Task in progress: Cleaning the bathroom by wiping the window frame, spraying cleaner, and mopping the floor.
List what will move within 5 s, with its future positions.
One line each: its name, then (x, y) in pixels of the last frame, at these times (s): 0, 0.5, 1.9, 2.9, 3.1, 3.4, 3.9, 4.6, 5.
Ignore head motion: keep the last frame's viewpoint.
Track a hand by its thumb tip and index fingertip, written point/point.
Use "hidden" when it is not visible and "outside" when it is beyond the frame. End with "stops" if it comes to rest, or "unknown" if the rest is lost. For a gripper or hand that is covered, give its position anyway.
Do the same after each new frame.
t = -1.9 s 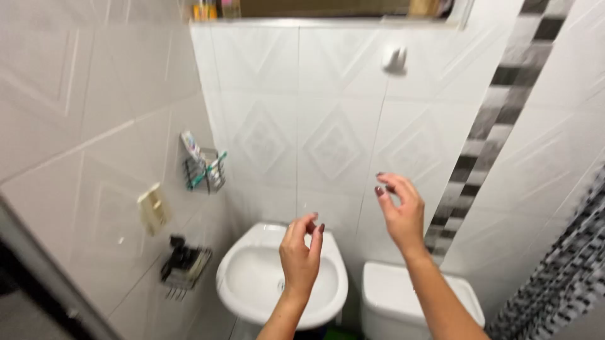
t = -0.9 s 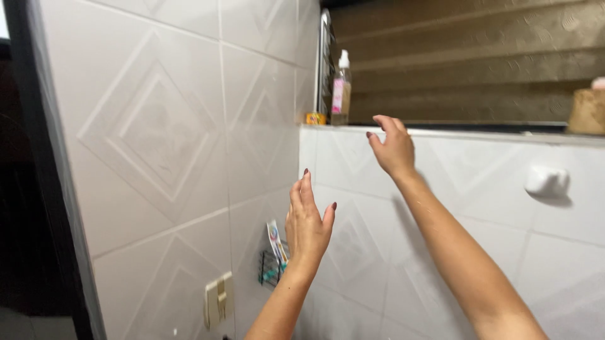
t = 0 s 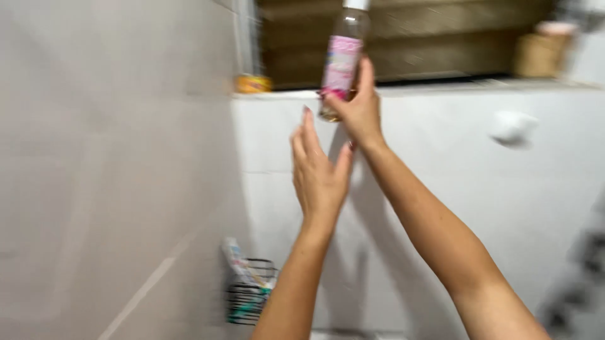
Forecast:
clear spray bottle with pink label: (342, 62) (294, 168) (320, 166) (315, 181) (315, 183) (315, 185) (325, 213) outside outside
wooden holder with pink top: (541, 55) (541, 55) (476, 36) (372, 61) (375, 62) (375, 62) (375, 62) hidden hidden
left hand: (348, 148)/(306, 112) (342, 179)/(313, 166) (338, 180)/(319, 166) (332, 195)/(318, 182) (332, 196)/(318, 184) (332, 198)/(317, 185) (347, 227)/(327, 209) outside outside
right hand: (328, 98)/(359, 53) (332, 212)/(326, 157) (467, 43)/(519, 2) (367, 53)/(409, 31) (374, 44)/(399, 33) (378, 42)/(384, 45) (392, 161)/(392, 138) outside outside

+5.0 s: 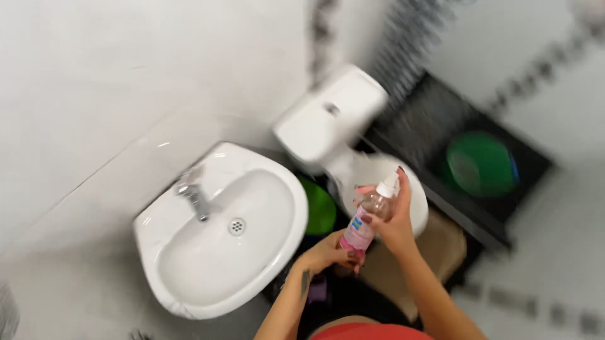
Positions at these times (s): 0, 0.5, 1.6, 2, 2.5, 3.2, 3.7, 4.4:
clear spray bottle with pink label: (364, 225) outside outside outside outside outside outside outside
left hand: (358, 256)/(361, 244) outside/(394, 339) (411, 325)/(410, 324) (411, 326)/(410, 326) (415, 329)/(416, 327) (423, 331)/(427, 329) (423, 329)/(427, 328) (422, 327)/(423, 326)
right hand: (364, 217)/(404, 171) outside outside outside outside outside outside outside

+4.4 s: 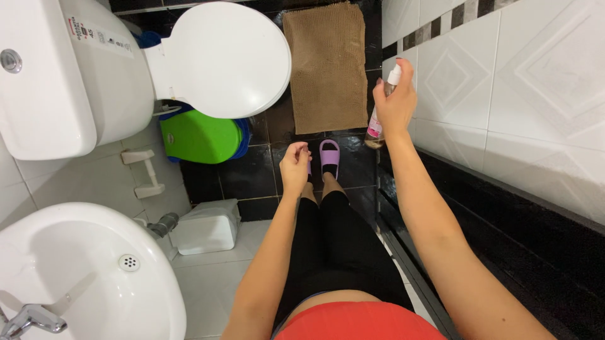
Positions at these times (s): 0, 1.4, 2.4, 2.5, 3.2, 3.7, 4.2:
clear spray bottle with pink label: (382, 111) (376, 168) (390, 186) (390, 185) (400, 163) (401, 154) (398, 152)
left hand: (305, 150)/(307, 146) (299, 155)/(303, 152) (320, 169)/(315, 160) (321, 169)/(316, 160) (316, 173)/(319, 169) stops
right hand: (382, 83)/(398, 59) (375, 138)/(380, 126) (393, 156)/(400, 144) (393, 156)/(400, 145) (408, 129)/(415, 118) (411, 124)/(423, 109) (405, 117)/(410, 102)

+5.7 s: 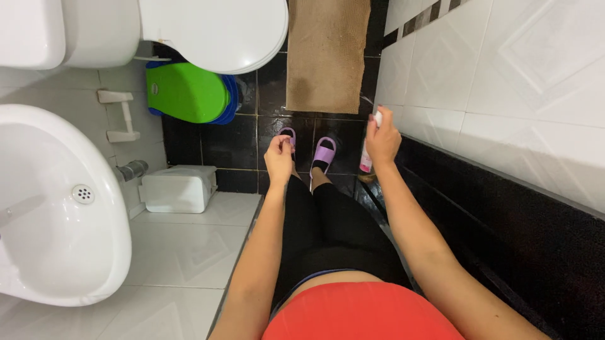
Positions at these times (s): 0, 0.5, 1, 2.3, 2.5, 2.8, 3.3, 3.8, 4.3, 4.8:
clear spray bottle with pink label: (370, 149) (388, 119) (372, 136) hidden hidden hidden hidden hidden outside (374, 105)
left hand: (287, 141)/(291, 140) (288, 142)/(291, 139) (337, 159)/(324, 135) outside unknown
right hand: (373, 120)/(378, 108) (402, 86)/(413, 69) (382, 102)/(409, 80) unknown

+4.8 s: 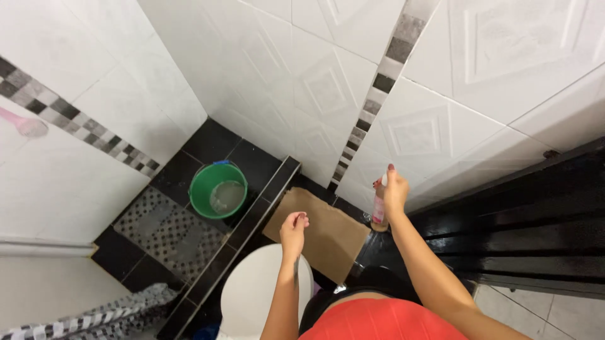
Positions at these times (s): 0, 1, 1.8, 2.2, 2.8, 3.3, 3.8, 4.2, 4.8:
clear spray bottle with pink label: (380, 205) outside outside outside outside outside (322, 316) (389, 335) outside
left hand: (303, 217)/(306, 214) (340, 318)/(307, 325) outside outside outside outside outside outside outside
right hand: (389, 165)/(377, 183) outside/(284, 339) outside outside outside outside (295, 303)/(282, 300) (361, 309)/(355, 298) (412, 311)/(412, 304)

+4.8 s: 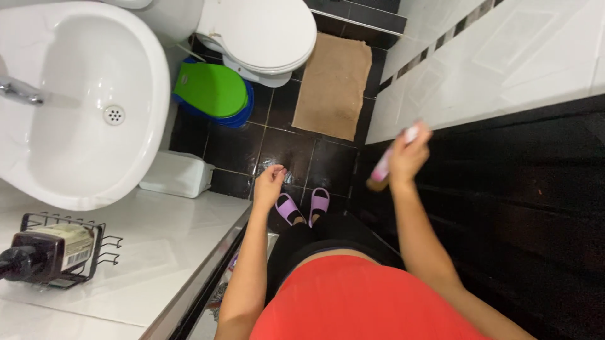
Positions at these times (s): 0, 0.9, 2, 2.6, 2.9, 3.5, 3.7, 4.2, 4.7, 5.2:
clear spray bottle with pink label: (388, 162) (411, 21) (346, 196) (353, 213) (358, 217) (390, 265) (389, 278) (370, 288) (379, 304) (389, 316)
left hand: (284, 173)/(283, 169) (284, 166)/(283, 162) (364, 220)/(345, 201) (361, 235)/(345, 219) (320, 255)/(313, 249) (325, 243)/(317, 231) (336, 249)/(327, 237) (327, 275)/(320, 267) (306, 291)/(305, 286) (310, 292)/(311, 288)
right hand: (404, 132)/(417, 123) outside (337, 170)/(341, 157) (337, 203)/(341, 177) (343, 200)/(344, 174) (383, 244)/(397, 227) (380, 257)/(392, 238) (361, 259)/(361, 246) (368, 277)/(367, 264) (384, 287)/(388, 275)

